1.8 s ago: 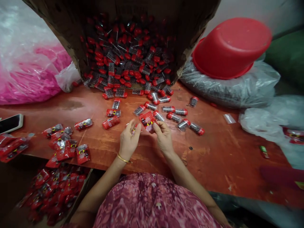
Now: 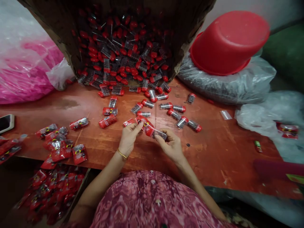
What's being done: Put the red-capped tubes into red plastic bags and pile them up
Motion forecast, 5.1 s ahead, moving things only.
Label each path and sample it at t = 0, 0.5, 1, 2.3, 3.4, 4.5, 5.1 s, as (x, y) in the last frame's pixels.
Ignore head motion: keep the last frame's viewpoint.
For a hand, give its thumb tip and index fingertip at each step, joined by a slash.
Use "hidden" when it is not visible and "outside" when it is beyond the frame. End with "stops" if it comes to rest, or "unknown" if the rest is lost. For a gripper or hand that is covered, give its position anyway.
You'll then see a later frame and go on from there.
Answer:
red printed plastic bag: (144, 124) (145, 121) (142, 121) (76, 135) stops
red-capped clear tube: (156, 132) (156, 131) (150, 128) hidden hidden hidden hidden
red printed plastic bag: (130, 123) (130, 123) (130, 123) (133, 126) (151, 126) (152, 127) (151, 124)
red-capped clear tube: (182, 122) (182, 122) (182, 122) (167, 128) (174, 126) (169, 141) (161, 137)
left hand: (145, 122)/(144, 126) (152, 127)/(148, 124) (151, 124)/(151, 127) (132, 126)/(131, 123) (152, 125)/(150, 128) (151, 123)/(150, 128) (156, 128)/(153, 126)
right hand: (155, 135)/(156, 136) (156, 132)/(155, 131) (150, 129)/(148, 132) (164, 128)/(165, 124) (155, 125)/(154, 134) (176, 139)/(167, 139) (166, 134)/(160, 139)

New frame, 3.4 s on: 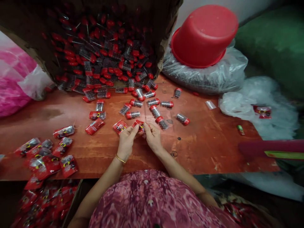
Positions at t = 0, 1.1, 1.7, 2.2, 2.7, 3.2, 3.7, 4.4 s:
red printed plastic bag: (140, 127) (139, 128) (138, 125) (134, 120) (133, 123) (71, 139) (72, 145) (72, 145)
red-capped clear tube: (162, 123) (157, 139) (149, 137) (142, 130) hidden hidden hidden hidden
red printed plastic bag: (120, 127) (120, 127) (120, 127) (120, 127) (120, 127) (120, 127) (121, 128) (128, 123)
red-capped clear tube: (182, 119) (182, 119) (182, 119) (182, 119) (182, 119) (181, 118) (156, 129) (145, 126)
left hand: (140, 125)/(140, 128) (138, 124)/(139, 128) (144, 128)/(142, 126) (142, 125)/(142, 130) (141, 128)/(143, 134) (60, 140)/(76, 132) (127, 130)/(124, 126) (134, 126)/(135, 123)
right hand: (144, 125)/(145, 134) (164, 136)/(157, 137) (154, 132)/(150, 138) (146, 127)/(144, 130) (140, 129)/(145, 132) (178, 117)/(183, 116) (156, 133)/(155, 130) (135, 128)/(139, 125)

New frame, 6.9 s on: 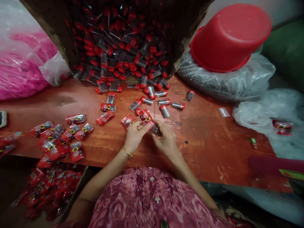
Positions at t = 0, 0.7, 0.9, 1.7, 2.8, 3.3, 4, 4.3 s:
red printed plastic bag: (145, 117) (141, 117) (137, 114) (139, 118) hidden hidden hidden hidden
red-capped clear tube: (155, 129) (150, 125) (148, 122) (146, 124) hidden hidden hidden hidden
red printed plastic bag: (128, 121) (128, 121) (128, 121) (128, 121) (128, 121) (131, 121) (135, 117) (140, 121)
red-capped clear tube: (142, 111) (142, 111) (142, 111) (142, 111) (148, 118) hidden hidden hidden
red bag with tube inside: (105, 118) (105, 118) (105, 118) (105, 118) (119, 117) (119, 116) stops
left hand: (153, 124)/(151, 122) (147, 119)/(147, 122) (144, 117)/(144, 119) (145, 120)/(147, 124) (115, 121)/(118, 121) (133, 123)/(132, 121) (135, 120)/(132, 116) (138, 121)/(141, 127)
right hand: (153, 131)/(152, 120) (148, 128)/(149, 115) (150, 127)/(150, 122) (146, 128)/(145, 131) (147, 119)/(147, 114) (144, 126)/(143, 123) (141, 119)/(140, 125) (146, 122)/(146, 130)

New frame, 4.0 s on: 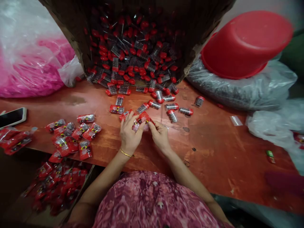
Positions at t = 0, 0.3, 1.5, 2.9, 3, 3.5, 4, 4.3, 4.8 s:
red printed plastic bag: (145, 120) (150, 124) (145, 127) (149, 127) (149, 123) (150, 123) (102, 127) (81, 136) (81, 136)
red-capped clear tube: hidden hidden (159, 136) (156, 134) (155, 132) hidden hidden hidden hidden
red printed plastic bag: hidden (135, 120) (135, 120) (135, 120) (135, 120) (135, 120) (135, 120) (133, 124) (141, 123)
red bag with tube inside: (124, 116) (124, 116) (124, 116) (124, 116) (124, 116) (124, 116) (124, 116) (124, 116) (102, 120)
left hand: (143, 123)/(140, 118) (146, 125)/(148, 130) (145, 123)/(144, 129) (156, 130)/(152, 130) (155, 129)/(152, 129) (157, 131)/(154, 133) (99, 131)/(112, 125) (104, 117)/(115, 111) (124, 123)/(128, 120)
right hand: (149, 123)/(147, 128) (154, 125)/(154, 134) (159, 137)/(160, 135) (159, 135)/(159, 133) (158, 134)/(158, 133) (154, 134)/(154, 137) (154, 132)/(154, 133) (133, 133)/(137, 119) (146, 131)/(141, 124)

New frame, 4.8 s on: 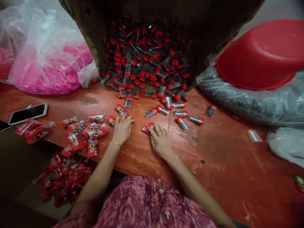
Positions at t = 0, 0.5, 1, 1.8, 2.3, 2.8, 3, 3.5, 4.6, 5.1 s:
red bag with tube inside: (111, 121) (103, 121) hidden hidden hidden hidden hidden hidden hidden hidden
red bag with tube inside: (96, 118) (96, 118) (82, 119) hidden hidden hidden hidden hidden hidden hidden
left hand: (131, 126)/(136, 123) (130, 111)/(127, 105) (103, 121)/(98, 119) (107, 83)/(102, 81) (116, 78)/(108, 76) (148, 84)/(141, 83) (160, 91)/(152, 86) (146, 121)/(144, 116) (143, 125)/(143, 121) (156, 133)/(154, 133)
right hand: (152, 136)/(148, 128) (148, 139)/(148, 128) (151, 137)/(148, 129) (154, 137)/(151, 129) (152, 135)/(149, 129) (151, 134)/(149, 129) (150, 135)/(149, 129) (149, 132)/(149, 125) (147, 132)/(145, 129) (158, 133)/(156, 141)

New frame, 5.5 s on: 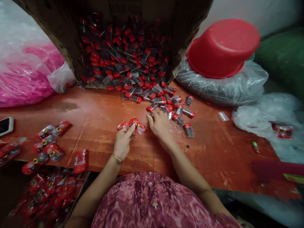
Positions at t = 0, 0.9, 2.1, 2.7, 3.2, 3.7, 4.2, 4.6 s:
red printed plastic bag: (137, 125) (131, 122) (141, 125) (140, 122) (140, 121) (138, 122) (141, 121) (140, 124)
red-capped clear tube: (152, 115) (151, 123) (148, 134) (143, 130) (141, 132) (140, 131) (144, 128) hidden
left hand: (137, 125)/(136, 127) (129, 121)/(129, 123) (149, 129)/(145, 128) (145, 124)/(146, 127) (146, 124)/(149, 127) (149, 125)/(150, 125) (147, 128)/(151, 130) (150, 126)/(151, 127)
right hand: (148, 117)/(148, 116) (151, 127)/(155, 122) (152, 135)/(149, 137) (147, 132)/(145, 133) (147, 130)/(145, 135) (145, 133)/(144, 133) (149, 132)/(146, 132) unknown

